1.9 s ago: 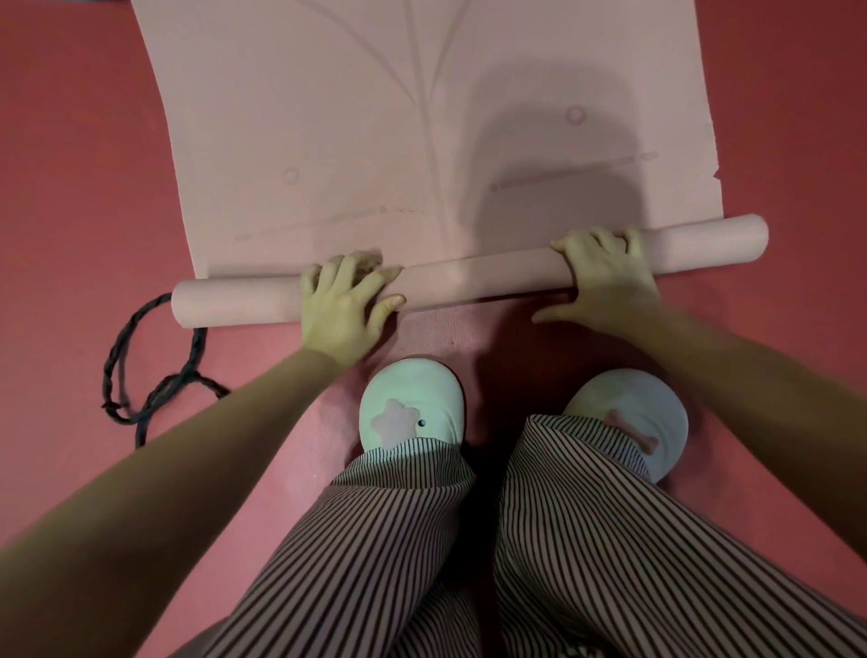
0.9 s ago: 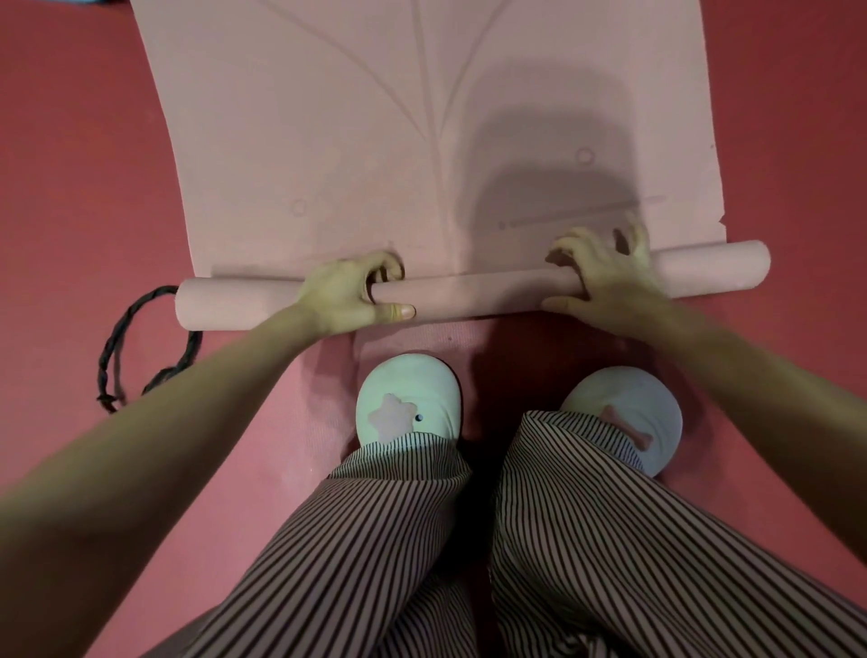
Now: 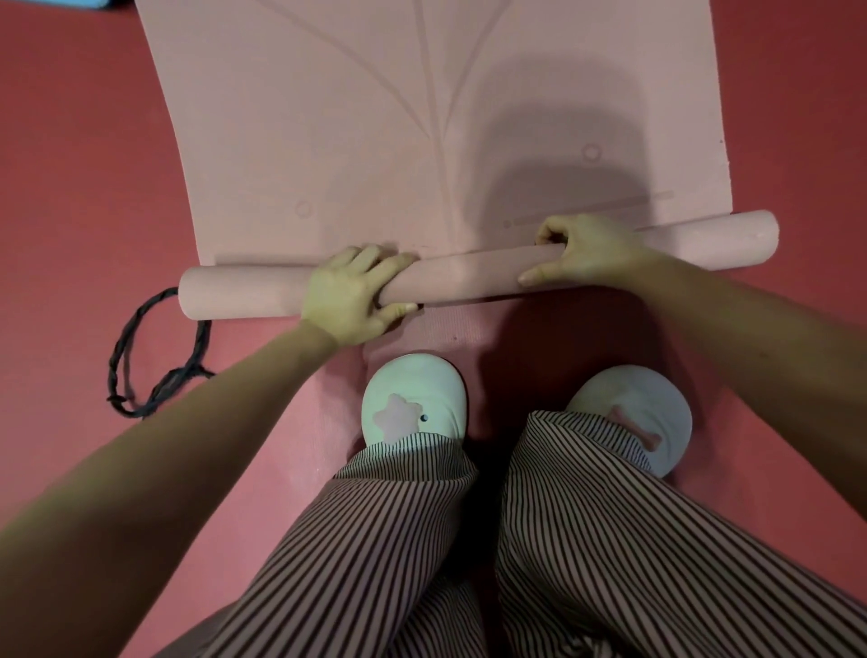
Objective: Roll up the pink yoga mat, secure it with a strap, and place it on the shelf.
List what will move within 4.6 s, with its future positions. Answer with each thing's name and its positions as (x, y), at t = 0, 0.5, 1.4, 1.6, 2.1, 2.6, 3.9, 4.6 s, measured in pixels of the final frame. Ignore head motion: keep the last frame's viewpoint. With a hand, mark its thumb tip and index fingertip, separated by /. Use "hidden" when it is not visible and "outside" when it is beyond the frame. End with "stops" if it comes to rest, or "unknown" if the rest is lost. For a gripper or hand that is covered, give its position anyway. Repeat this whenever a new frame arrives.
pink yoga mat: (474, 269) (478, 308) (479, 292) (478, 285) (477, 282) (478, 299) (475, 251) (480, 271)
left hand: (418, 301)/(408, 257) (418, 337)/(422, 300) (430, 325)/(421, 274) (432, 311)/(421, 269) (430, 309)/(411, 267) (436, 321)/(415, 290) (446, 276)/(440, 234) (459, 304)/(445, 256)
right hand: (516, 277)/(535, 244) (523, 317)/(550, 304) (512, 310)/(514, 274) (508, 293)/(511, 263) (507, 312)/(531, 263) (506, 321)/(537, 296) (484, 302)/(507, 242) (496, 312)/(506, 265)

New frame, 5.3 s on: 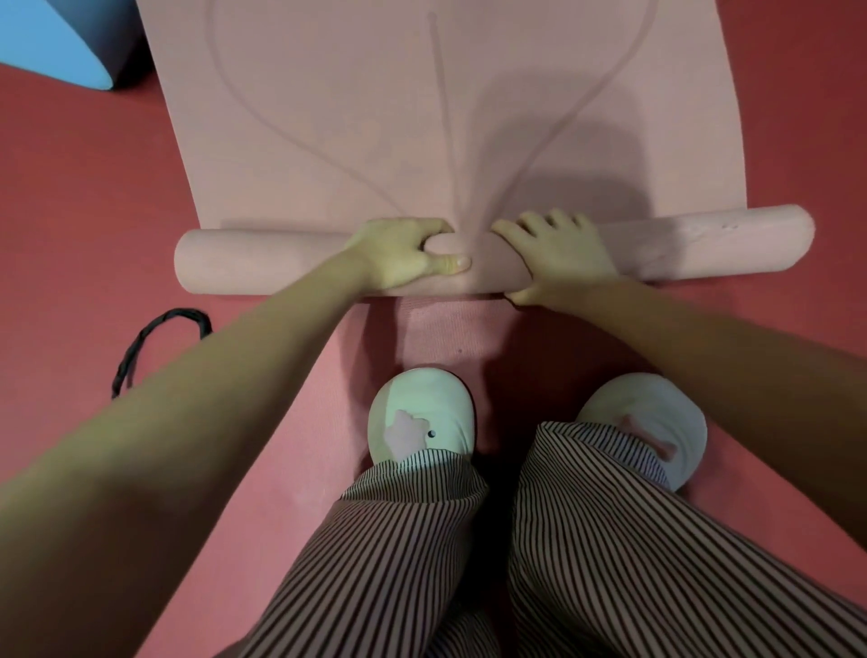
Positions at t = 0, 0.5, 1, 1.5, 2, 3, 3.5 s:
pink yoga mat: (485, 254) (484, 242) (496, 320) (483, 297) (483, 280) (494, 252) (497, 299)
left hand: (466, 257)/(455, 236) (477, 292)/(459, 214) (490, 368)/(472, 313) (494, 329)/(464, 289) (471, 334)/(464, 259) (503, 301)/(479, 235) (508, 341)/(489, 294)
right hand: (515, 303)/(504, 232) (504, 285)/(492, 214) (518, 371)/(505, 304) (488, 360)/(497, 276) (479, 319)/(499, 273) (501, 297)/(498, 238) (496, 347)/(514, 284)

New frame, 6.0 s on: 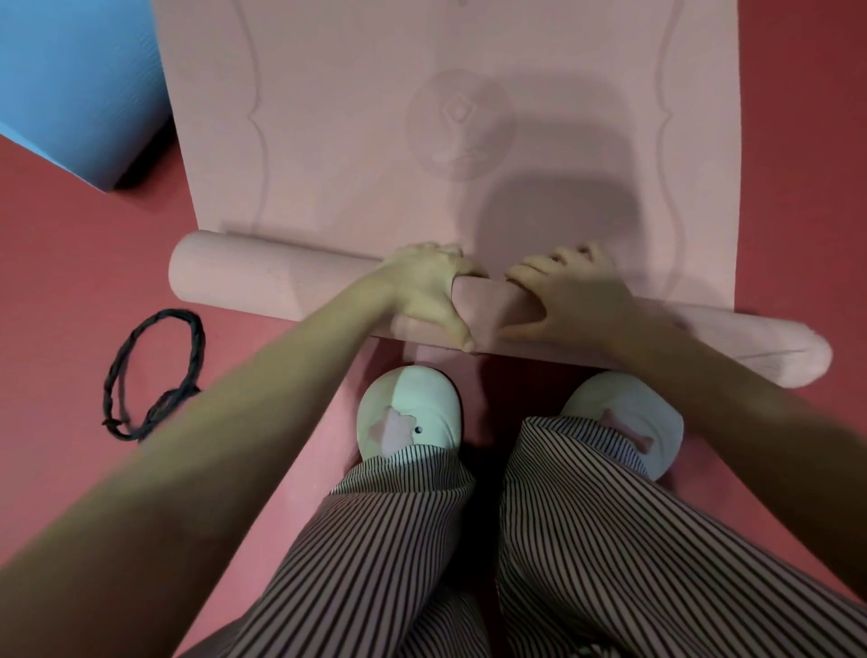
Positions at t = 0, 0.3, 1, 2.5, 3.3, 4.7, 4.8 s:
pink yoga mat: (488, 298) (486, 290) (488, 278) (544, 265) (540, 228) (543, 255) (544, 248)
left hand: (469, 328)/(472, 280) (478, 328)/(472, 276) (469, 329)/(471, 255) (517, 320)/(520, 239) (522, 291)/(519, 196) (528, 320)/(535, 223) (529, 303)/(544, 212)
right hand: (489, 337)/(508, 274) (487, 347)/(501, 269) (502, 319)/(504, 288) (567, 304)/(560, 228) (537, 265)/(538, 196) (545, 292)/(543, 234) (545, 280)/(548, 214)

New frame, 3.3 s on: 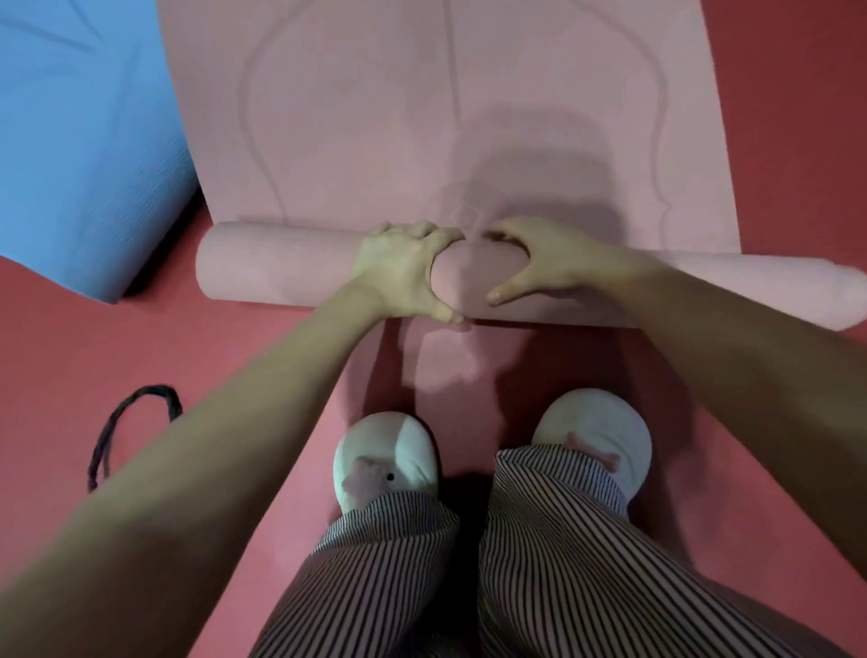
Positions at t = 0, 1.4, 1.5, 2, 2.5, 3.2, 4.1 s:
pink yoga mat: (481, 266) (488, 291) (487, 284) (487, 273) (486, 260) (511, 309) (499, 266)
left hand: (471, 328)/(459, 238) (481, 355)/(477, 261) (479, 339)/(484, 250) (487, 316)/(476, 239) (474, 316)/(476, 224) (506, 356)/(506, 293) (511, 295)/(509, 235)
right hand: (481, 302)/(476, 236) (493, 326)/(488, 269) (491, 314)/(488, 250) (482, 321)/(494, 247) (484, 296)/(522, 241) (510, 367)/(526, 300) (500, 365)/(534, 275)

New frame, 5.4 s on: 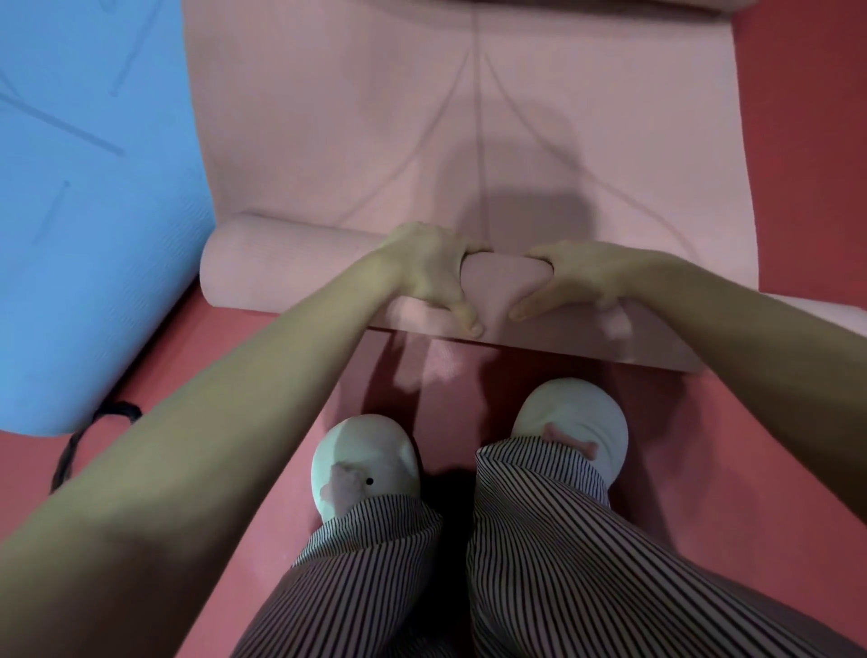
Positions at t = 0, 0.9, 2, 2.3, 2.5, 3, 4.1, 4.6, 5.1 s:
pink yoga mat: (499, 278) (490, 253) (560, 269) (560, 268) (561, 260) (555, 238) (594, 281) (590, 267) (601, 252)
left hand: (483, 333)/(496, 260) (490, 319)/(467, 223) (562, 306)/(543, 247) (540, 338)/(538, 240) (537, 326)/(536, 234) (553, 284)/(558, 214) (576, 342)/(580, 290) (598, 308)/(569, 243) (612, 275)/(578, 226)
right hand: (503, 320)/(508, 285) (484, 297)/(487, 238) (544, 344)/(557, 251) (551, 314)/(550, 243) (554, 303)/(552, 242) (534, 305)/(561, 203) (586, 342)/(578, 294) (589, 313)/(590, 258) (571, 316)/(595, 227)

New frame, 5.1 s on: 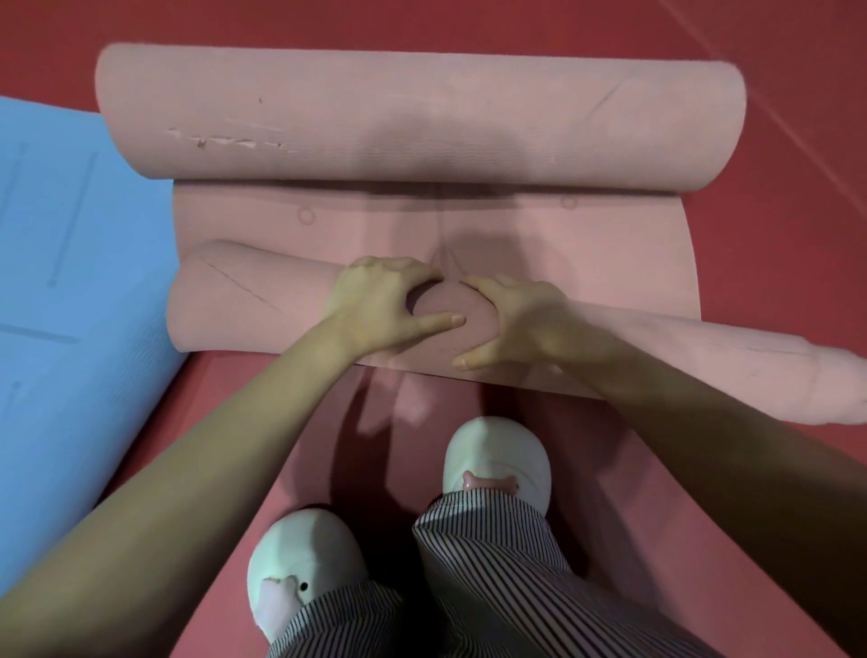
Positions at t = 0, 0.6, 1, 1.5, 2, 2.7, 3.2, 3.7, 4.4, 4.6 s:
pink yoga mat: (461, 298) (467, 289) (498, 304) (501, 280) (498, 289) (528, 285) (529, 295) (531, 276) (529, 287) (530, 285)
left hand: (465, 323)/(439, 279) (459, 362)/(460, 270) (499, 357)/(495, 294) (504, 312)/(481, 253) (482, 362)/(475, 262) (507, 360)/(506, 261) (496, 371)/(506, 271) (519, 335)/(531, 244) (557, 258)/(521, 219) (539, 255)/(521, 208)
right hand: (450, 364)/(457, 275) (466, 332)/(463, 273) (504, 332)/(498, 297) (493, 344)/(505, 261) (494, 328)/(502, 259) (533, 322)/(541, 250) (534, 339)/(536, 270) (521, 345)/(545, 241) (535, 370)/(537, 267) (538, 354)/(530, 276)

